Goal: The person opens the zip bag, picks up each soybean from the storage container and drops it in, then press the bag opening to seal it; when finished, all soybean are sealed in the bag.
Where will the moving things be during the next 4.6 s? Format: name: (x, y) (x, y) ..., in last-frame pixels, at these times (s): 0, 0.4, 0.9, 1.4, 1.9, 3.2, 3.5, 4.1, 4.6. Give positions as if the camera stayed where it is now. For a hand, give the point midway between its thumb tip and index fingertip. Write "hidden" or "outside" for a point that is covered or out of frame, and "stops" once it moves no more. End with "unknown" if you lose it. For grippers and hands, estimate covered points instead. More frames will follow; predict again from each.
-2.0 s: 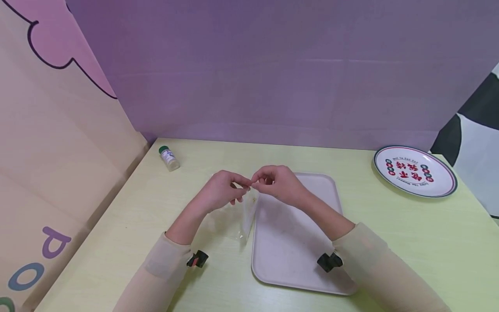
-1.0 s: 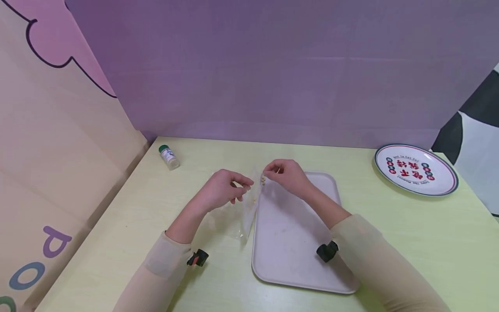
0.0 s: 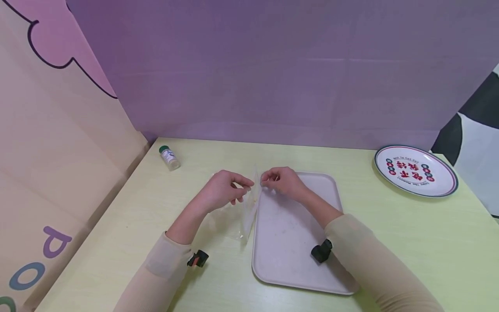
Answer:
right hand: (271, 182) (273, 183) (273, 184) (274, 186) (273, 184) (269, 176) (266, 179) (266, 179) (272, 172)

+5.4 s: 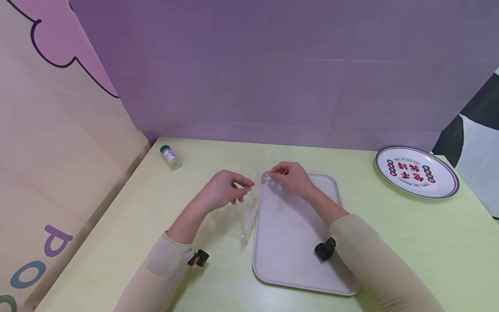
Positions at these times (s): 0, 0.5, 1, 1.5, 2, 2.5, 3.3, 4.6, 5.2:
small yellow soybean: hidden hidden hidden (272, 179) (272, 179) (269, 178) (266, 173) (255, 187) hidden
right hand: (278, 175) (281, 176) (281, 176) (280, 177) (281, 178) (278, 177) (275, 173) (266, 186) (267, 180)

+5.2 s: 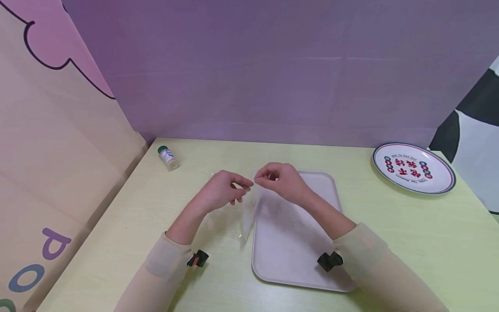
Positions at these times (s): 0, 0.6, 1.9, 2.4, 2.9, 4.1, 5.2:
right hand: (265, 180) (272, 169) (272, 178) (271, 179) (271, 179) (271, 180) (275, 173)

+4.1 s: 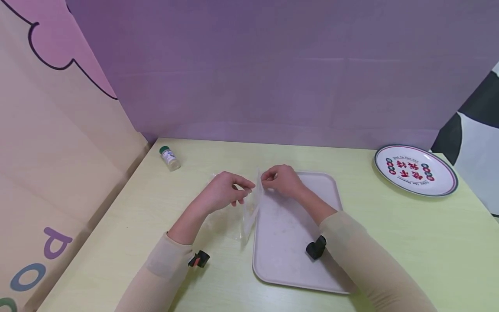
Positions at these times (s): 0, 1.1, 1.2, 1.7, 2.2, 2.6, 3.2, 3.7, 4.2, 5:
small yellow soybean: (263, 183) (267, 174) (265, 175) (260, 182) (257, 188) (256, 187) hidden hidden hidden hidden
right hand: (272, 181) (276, 174) (275, 175) (270, 181) (267, 187) (267, 187) (274, 171) (278, 171) stops

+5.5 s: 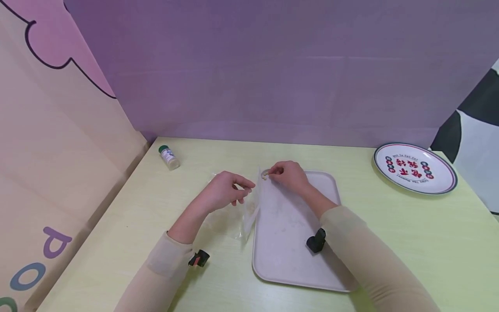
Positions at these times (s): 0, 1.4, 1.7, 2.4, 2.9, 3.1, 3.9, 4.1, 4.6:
small yellow soybean: (269, 175) (266, 174) (266, 172) (261, 172) (257, 184) (257, 185) hidden hidden hidden
right hand: (279, 174) (274, 174) (275, 173) (271, 173) (268, 183) (268, 184) (272, 171) stops

